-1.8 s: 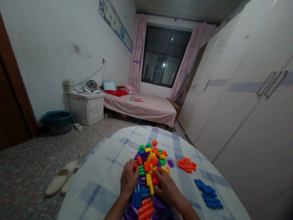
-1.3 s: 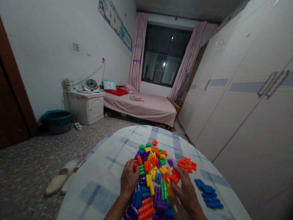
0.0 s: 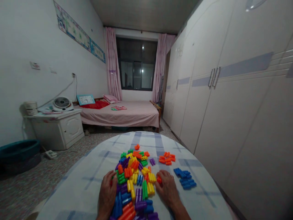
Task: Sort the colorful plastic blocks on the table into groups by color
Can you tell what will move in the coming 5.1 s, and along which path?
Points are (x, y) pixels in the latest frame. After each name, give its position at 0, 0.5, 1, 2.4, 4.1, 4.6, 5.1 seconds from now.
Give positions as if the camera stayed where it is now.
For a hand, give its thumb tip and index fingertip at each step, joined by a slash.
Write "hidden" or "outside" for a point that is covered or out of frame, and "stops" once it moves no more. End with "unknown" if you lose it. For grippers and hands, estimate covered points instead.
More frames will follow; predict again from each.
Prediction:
left hand: (116, 177)/(116, 174) (119, 182)/(119, 177) (115, 184)/(115, 180) (112, 186)/(113, 183) unknown

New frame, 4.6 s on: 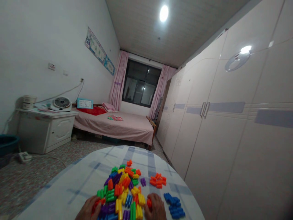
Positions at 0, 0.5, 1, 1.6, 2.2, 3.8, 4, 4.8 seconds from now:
right hand: (149, 206)/(147, 201) (149, 205)/(147, 201) (148, 204)/(147, 201) (148, 204)/(147, 202) (148, 204)/(147, 202) (150, 207)/(148, 202) (149, 206)/(148, 201) (157, 196)/(152, 193)

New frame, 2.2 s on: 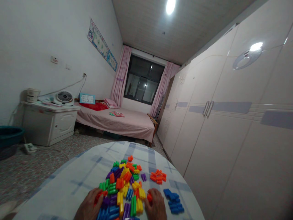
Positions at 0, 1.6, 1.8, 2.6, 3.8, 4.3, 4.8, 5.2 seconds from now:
orange plastic block: (150, 197) (150, 198) (150, 197) (149, 202) (147, 201) (146, 202) (146, 204) (148, 196)
right hand: (148, 199)/(147, 196) (150, 201)/(148, 196) (149, 200)/(148, 195) (158, 191)/(152, 188) (149, 194)/(145, 192) (150, 192)/(148, 201) (148, 195)/(144, 202) (151, 188)/(148, 192)

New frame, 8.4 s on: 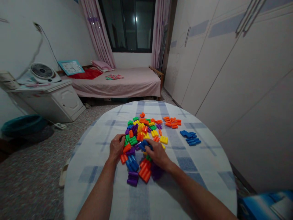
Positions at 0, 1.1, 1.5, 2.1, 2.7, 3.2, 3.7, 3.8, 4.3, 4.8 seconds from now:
blue plastic block: hidden (162, 161) (161, 153) hidden hidden hidden hidden hidden hidden hidden
long blue plastic block: (132, 164) (132, 164) (132, 164) (129, 165) (160, 143) (189, 139) (197, 151) stops
right hand: (146, 147)/(143, 141) (162, 165)/(153, 158) (161, 156)/(158, 155) (127, 170)/(129, 162) (157, 143)/(158, 142) (187, 137)/(187, 135) (139, 162)/(135, 161) (133, 165)/(130, 163) (131, 162)/(129, 161) (134, 164)/(130, 161)

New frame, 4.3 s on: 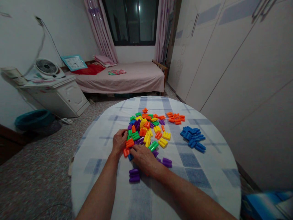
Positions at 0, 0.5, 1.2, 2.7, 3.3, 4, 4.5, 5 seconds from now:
blue plastic block: (131, 156) (133, 156) (151, 139) hidden hidden hidden hidden hidden
small orange plastic block: (126, 152) (130, 152) (144, 135) (133, 143) stops
left hand: (127, 132)/(128, 131) (127, 132)/(128, 130) (144, 137)/(144, 129) (121, 128)/(123, 125) (132, 129)/(132, 124) (134, 127)/(133, 123) (133, 121)/(131, 119) (139, 125)/(138, 124)
right hand: (133, 156)/(131, 155) (136, 158)/(132, 155) (155, 138)/(153, 136) (168, 133)/(165, 133) stops

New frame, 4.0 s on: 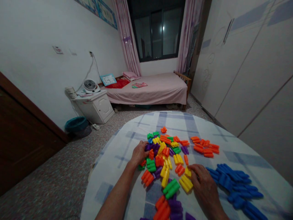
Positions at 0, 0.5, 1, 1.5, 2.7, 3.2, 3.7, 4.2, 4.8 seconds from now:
bunch of purple plastic blocks: (151, 148) (152, 145) (155, 147) (135, 138) stops
green plastic block: hidden hidden hidden hidden (154, 146) (147, 133) (148, 131) (149, 128) (147, 132)
green plastic block: (150, 136) (150, 136) (150, 136) (150, 136) (150, 136) (150, 136) (149, 137) (149, 126) (149, 127)
left hand: (150, 151)/(150, 145) (149, 146)/(147, 142) (156, 149)/(155, 147) (135, 137)/(135, 137) (153, 149)/(156, 140) (149, 132)/(148, 131) (151, 141)/(150, 135) (151, 129)/(149, 124) (156, 140)/(157, 135)

